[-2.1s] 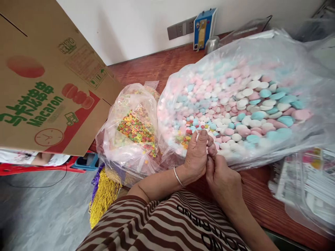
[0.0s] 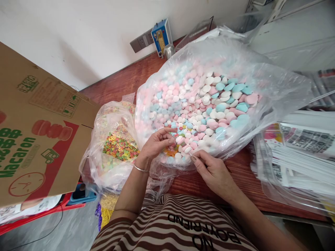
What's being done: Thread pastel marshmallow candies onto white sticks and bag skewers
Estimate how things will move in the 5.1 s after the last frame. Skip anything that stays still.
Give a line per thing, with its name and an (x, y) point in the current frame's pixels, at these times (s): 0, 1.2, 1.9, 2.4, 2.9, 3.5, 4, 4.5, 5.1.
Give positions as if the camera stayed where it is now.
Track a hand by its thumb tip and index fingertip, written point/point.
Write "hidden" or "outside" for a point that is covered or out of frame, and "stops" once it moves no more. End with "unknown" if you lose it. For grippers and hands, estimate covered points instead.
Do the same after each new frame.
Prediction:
white stick with pink marshmallows: (187, 149) (188, 148) (185, 147) (185, 152) (209, 141) (206, 142) (209, 141) (203, 145) (200, 147)
left hand: (176, 140)/(175, 133) (174, 128)/(172, 129) (177, 128)/(179, 134) (177, 133)/(184, 144) (175, 117)/(176, 118) (180, 121)/(184, 122) (184, 122)/(185, 122) (192, 126)/(191, 121) (191, 132)/(189, 124)
right hand: (194, 159)/(195, 166) (195, 157)/(194, 163) (193, 158)/(190, 158) (190, 161)/(187, 166) (212, 153)/(210, 160) (211, 154)/(208, 159) (213, 152)/(211, 157) (208, 155)/(206, 161) (206, 157)/(205, 165)

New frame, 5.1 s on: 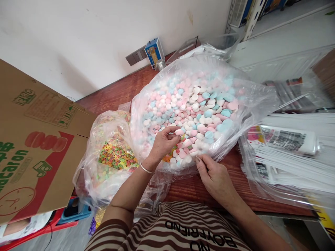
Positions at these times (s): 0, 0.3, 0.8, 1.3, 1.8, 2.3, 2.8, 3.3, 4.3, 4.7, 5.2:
white stick with pink marshmallows: (192, 151) (191, 151) (190, 149) (181, 152) (180, 161) (171, 164) (123, 172) (117, 183) (125, 189) stops
white stick for white and blue marshmallows: hidden hidden hidden hidden hidden hidden hidden hidden (226, 157) (178, 177) (194, 186)
pink marshmallow: (179, 132) (180, 134) (182, 135) (170, 138) (166, 149) (159, 156) (119, 173) (121, 174) (126, 177) stops
left hand: (183, 137)/(181, 130) (182, 139)/(182, 131) (185, 140)/(183, 134) (169, 134)/(173, 137) (162, 151)/(168, 152) (156, 162)/(161, 155) (125, 176)/(117, 169) (123, 179)/(113, 174) (188, 179)/(186, 166) (180, 179)/(179, 167) (188, 215)/(193, 216)
right hand: (198, 160)/(198, 168) (196, 160)/(196, 169) (193, 159)/(191, 167) (186, 166)/(184, 165) (184, 183)/(184, 184) (173, 185)/(172, 184) (161, 202)/(163, 199) unknown

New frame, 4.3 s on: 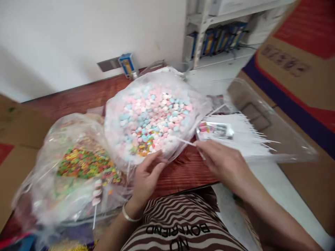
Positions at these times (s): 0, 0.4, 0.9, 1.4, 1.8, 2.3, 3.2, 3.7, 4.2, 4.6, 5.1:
white stick for white and blue marshmallows: (186, 142) (154, 163) (166, 164) (175, 144) (176, 144) (175, 146) (172, 136) (162, 140) (160, 141) (162, 146) (171, 139)
white marshmallow: hidden hidden hidden hidden hidden hidden (155, 124) (153, 131) (156, 134) (160, 144) (171, 138)
left hand: (162, 163)/(160, 154) (155, 163)/(154, 154) (162, 189)/(166, 185) (146, 134)/(151, 133) (150, 130)/(152, 129) (152, 122)/(155, 121) (155, 127)/(156, 121) (157, 134)/(154, 129) (159, 137)/(157, 133) (161, 146)/(162, 141) (140, 133)/(145, 132)
right hand: (203, 148)/(194, 146) (159, 171)/(158, 178) (166, 156)/(158, 155) (178, 147)/(174, 145) (179, 146)/(175, 146) (177, 147)/(173, 149) (175, 146)/(168, 136) (167, 150)/(159, 139) (165, 150)/(158, 141) (164, 148)/(160, 147) (172, 142)/(173, 143)

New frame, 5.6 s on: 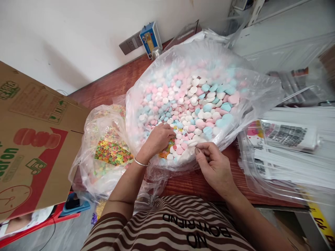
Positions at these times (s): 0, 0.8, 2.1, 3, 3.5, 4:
white stick for white and blue marshmallows: (194, 145) (186, 149) (185, 149) (182, 150) stops
white marshmallow: (193, 144) (184, 148) (184, 147) (181, 149) stops
left hand: (173, 135)/(175, 139) (167, 135)/(171, 133) (170, 137)/(172, 140) (174, 140)/(173, 141) (174, 142)/(173, 141) (177, 144)/(175, 144)
right hand: (196, 151)/(196, 151) (190, 155)/(187, 154) (189, 154)/(188, 154) (185, 156)/(184, 156) stops

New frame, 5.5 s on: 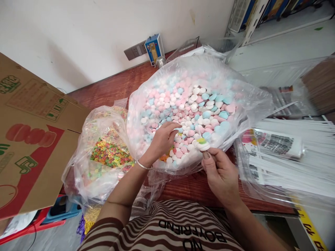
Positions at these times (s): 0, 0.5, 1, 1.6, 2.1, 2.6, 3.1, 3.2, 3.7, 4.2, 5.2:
white stick for white and blue marshmallows: hidden (206, 145) (205, 146) (194, 149) (190, 153) (189, 153) (188, 153) (187, 153) (187, 147) (191, 146) (186, 149)
white marshmallow: hidden (206, 145) (205, 146) (194, 149) (190, 153) (189, 153) (188, 153) (187, 153) (188, 147) (191, 146) (186, 149)
blue marshmallow: hidden hidden hidden (180, 128) (175, 132) (177, 134) (180, 137) (180, 137) (184, 138) (186, 137) (181, 140)
left hand: (179, 130)/(184, 128) (179, 129)/(181, 125) (182, 127)/(179, 125) (185, 132)/(182, 127) (180, 136)/(177, 130) (181, 139)/(180, 132) (181, 141)/(184, 135) (181, 141)/(184, 135) (177, 143)/(180, 128) (154, 132)/(154, 134) (176, 134)/(174, 133)

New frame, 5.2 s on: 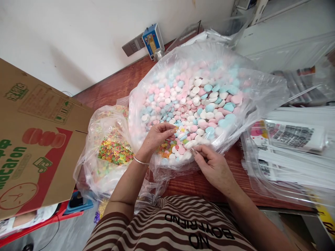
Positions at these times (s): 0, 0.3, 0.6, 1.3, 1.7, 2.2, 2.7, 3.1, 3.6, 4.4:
white stick for white and blue marshmallows: (188, 145) (188, 146) (190, 145) (190, 146) (186, 149) (184, 145) (184, 151) (191, 144) (197, 142) (196, 142)
white marshmallow: (188, 145) (188, 146) (190, 145) (190, 146) (186, 149) (185, 146) (184, 153) (191, 144) (198, 143) (196, 142)
blue marshmallow: (183, 137) (183, 137) (184, 137) (183, 138) (179, 141) (179, 138) (181, 144) (186, 135) (193, 134) (192, 133)
left hand: (178, 130)/(176, 129) (179, 132)/(177, 131) (173, 135)/(178, 125) (171, 134)/(172, 135) (173, 134)/(170, 136) (174, 128)/(179, 132) (178, 132)/(182, 140) (167, 118)/(169, 116) (165, 119)/(167, 117) (170, 125)/(173, 121)
right hand: (193, 153)/(191, 156) (194, 153)/(192, 157) (195, 152)/(192, 155) (195, 153)/(192, 157) (191, 154)/(189, 160) (191, 153)/(188, 151) (188, 161)/(186, 161) (194, 153)/(190, 156) (202, 152)/(199, 156) (201, 152)/(197, 153)

